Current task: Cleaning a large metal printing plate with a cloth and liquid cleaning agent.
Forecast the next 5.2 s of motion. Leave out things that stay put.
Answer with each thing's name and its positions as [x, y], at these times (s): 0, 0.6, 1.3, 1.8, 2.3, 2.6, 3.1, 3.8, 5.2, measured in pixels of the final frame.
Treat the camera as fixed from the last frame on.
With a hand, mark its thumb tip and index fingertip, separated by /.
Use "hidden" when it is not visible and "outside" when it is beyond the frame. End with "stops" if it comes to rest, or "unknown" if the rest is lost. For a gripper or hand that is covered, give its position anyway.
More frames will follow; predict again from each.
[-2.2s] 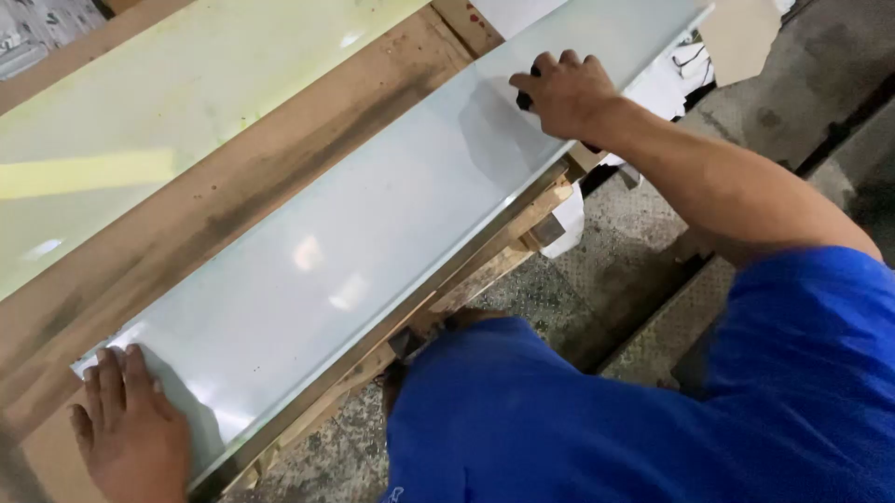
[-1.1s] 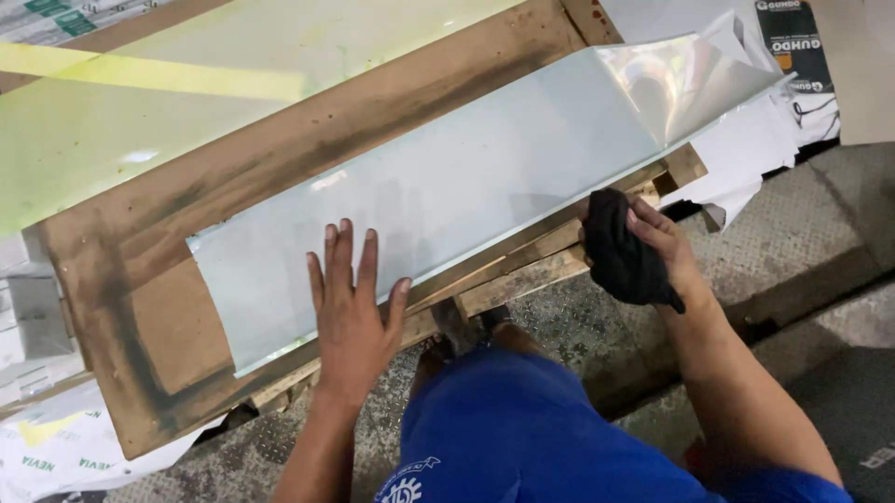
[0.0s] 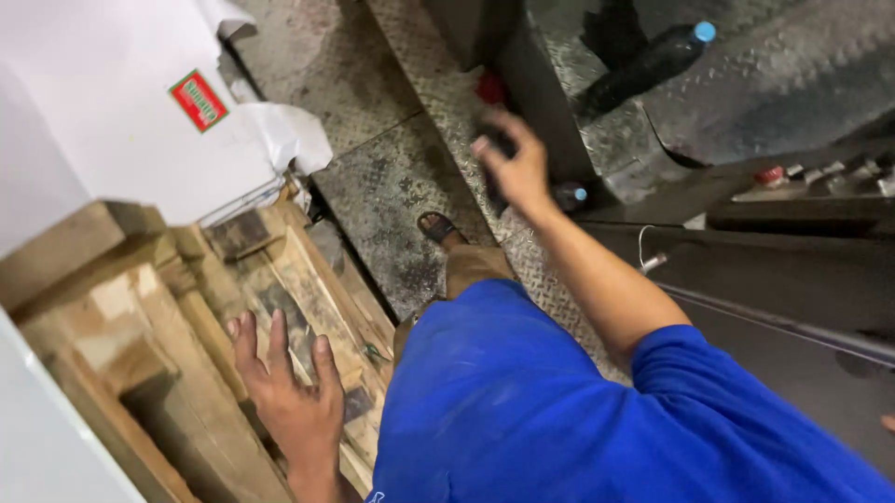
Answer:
black cleaning cloth: [496, 165] [677, 51] [620, 29] [482, 89] [491, 117] [486, 125] [500, 108] [581, 30] hidden
large plastic bottle with blue cap: [643, 70] [629, 74] [597, 68] [426, 123] [373, 184] [370, 194] [395, 183] [554, 39] hidden
left hand: [322, 341]/[282, 315] [344, 279]/[313, 247] [386, 251]/[361, 217] [430, 170]/[369, 92] [401, 205]/[374, 120] [386, 206]/[376, 133] [403, 196]/[387, 129] [403, 229]/[349, 186] [346, 370]/[308, 365]
right hand: [477, 145]/[488, 120] [672, 41]/[717, 15] [607, 46]/[636, 16] [457, 107]/[452, 62] [473, 79]/[447, 71] [468, 93]/[444, 88] [457, 102]/[457, 75] [568, 30]/outside unknown

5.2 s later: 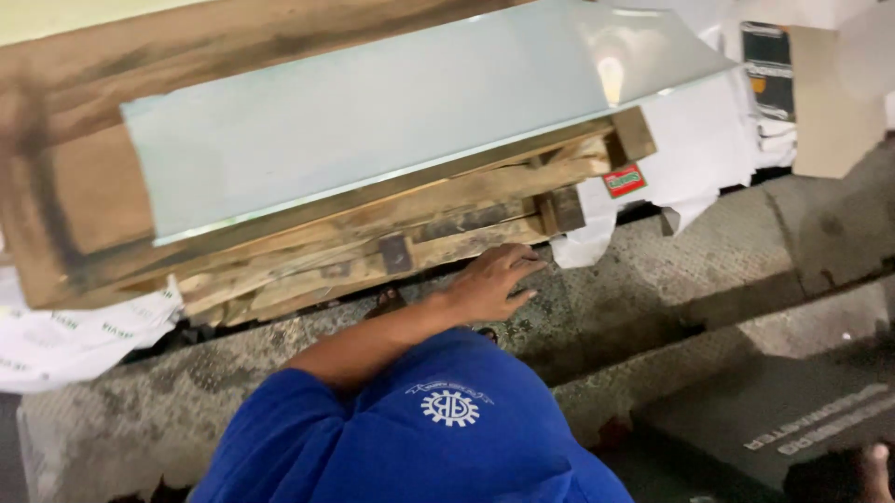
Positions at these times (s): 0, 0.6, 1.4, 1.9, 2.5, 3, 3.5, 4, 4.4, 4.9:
black cleaning cloth: hidden [569, 167] [328, 53] [129, 88] [130, 92] [123, 102] [139, 109] [133, 101] [138, 100] [128, 92]
left hand: [530, 297]/[541, 266] [341, 262]/[338, 231] [209, 146]/[164, 121] [170, 166]/[143, 131] stops

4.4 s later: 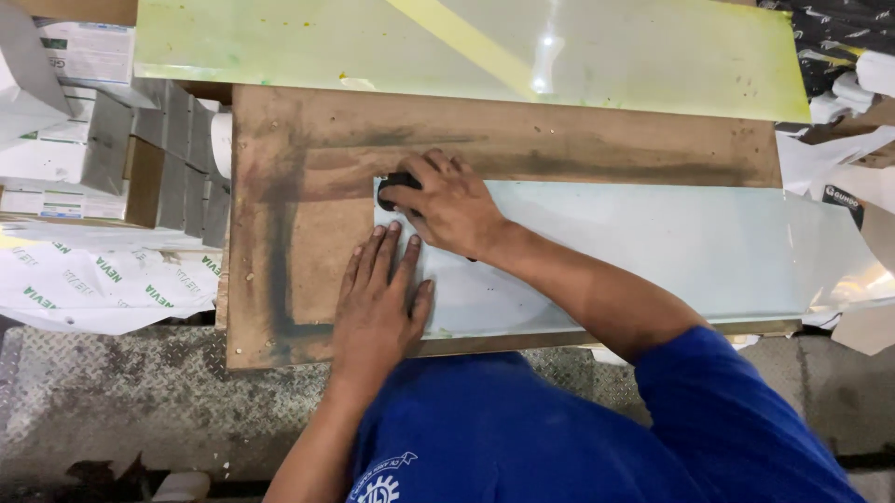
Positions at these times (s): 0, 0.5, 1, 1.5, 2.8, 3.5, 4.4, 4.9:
black cleaning cloth: [400, 187] [391, 175] [423, 185] [418, 172] [436, 168] [420, 175] [437, 169] [403, 161]
right hand: [402, 212]/[384, 196] [401, 204]/[383, 183] [423, 210]/[403, 192] [420, 195]/[395, 178] [451, 190]/[423, 176] [438, 196]/[408, 178] [438, 188]/[412, 175] [430, 183]/[400, 168]

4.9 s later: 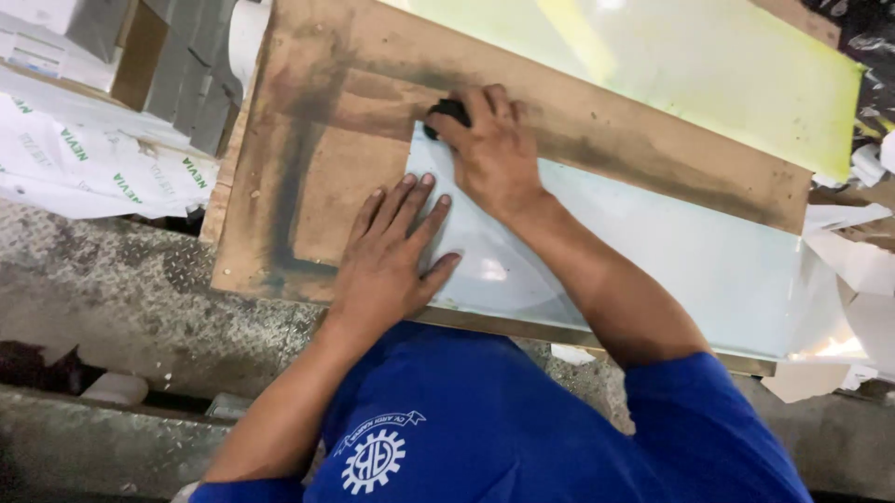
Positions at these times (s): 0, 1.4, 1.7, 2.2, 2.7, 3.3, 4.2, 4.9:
black cleaning cloth: [447, 116] [537, 256] [543, 275] [448, 237] [602, 201] [700, 278] [688, 279] [681, 258]
left hand: [456, 257]/[446, 197] [445, 247]/[423, 228] [444, 248]/[425, 226] [430, 249]/[437, 203] [417, 242]/[435, 201] stops
right hand: [469, 147]/[442, 123] [543, 281]/[517, 263] [553, 299]/[523, 279] [460, 266]/[444, 240] [597, 223]/[592, 215] [691, 278]/[692, 268] [691, 269]/[694, 257] [685, 255]/[688, 241]

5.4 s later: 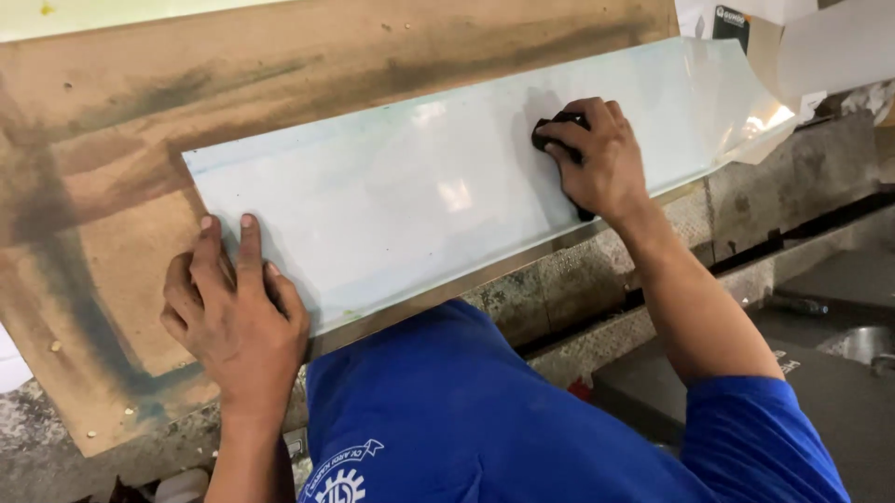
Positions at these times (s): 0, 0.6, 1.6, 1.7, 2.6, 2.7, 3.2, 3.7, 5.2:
black cleaning cloth: [559, 134] [588, 118] [440, 92] [413, 102] [222, 175] [220, 156] [271, 269] [273, 257] [307, 291]
left hand: [267, 274]/[248, 231] [270, 271]/[251, 230] [261, 281]/[230, 248] [263, 282]/[231, 252] [262, 283]/[244, 283] [270, 290]/[255, 297] [333, 350]/[326, 336] [334, 344]/[327, 334] [333, 339]/[298, 362]
right hand: [566, 126]/[558, 111] [579, 120]/[576, 106] [422, 103]/[413, 87] [395, 116]/[382, 101] [243, 187]/[210, 178] [245, 186]/[214, 176] [288, 263]/[266, 259] [293, 258]/[261, 258] [341, 288]/[306, 296]

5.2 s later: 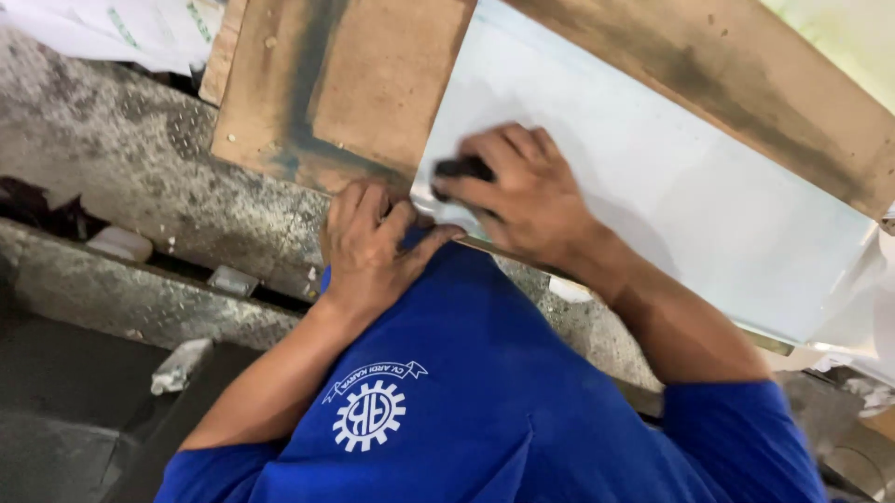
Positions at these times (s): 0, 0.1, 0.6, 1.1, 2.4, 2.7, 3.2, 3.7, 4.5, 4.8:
pale blue glossy printing plate: [713, 217] [713, 217] [713, 217] [713, 217] [713, 217] [713, 217] [713, 217] [713, 217] [684, 254] [648, 228]
black cleaning cloth: [461, 173] [522, 205] [540, 230] [599, 216] [569, 272] [682, 330] [618, 296] [761, 363] [659, 364] [696, 390]
left hand: [457, 228]/[417, 221] [458, 231]/[420, 222] [462, 239]/[424, 225] [443, 221]/[429, 207] [424, 203]/[415, 193] [389, 185]/[386, 174] [549, 292]/[564, 270] [563, 282]/[562, 271] [732, 134]/[725, 106] [626, 104]/[642, 67]
right hand: [487, 193]/[460, 176] [523, 233]/[494, 222] [543, 248]/[511, 245] [563, 215]/[569, 191] [574, 268]/[582, 256] [683, 317]/[695, 310] [592, 295]/[622, 284] [766, 351]/[779, 349] [694, 376]/[697, 368] [734, 407]/[737, 394]

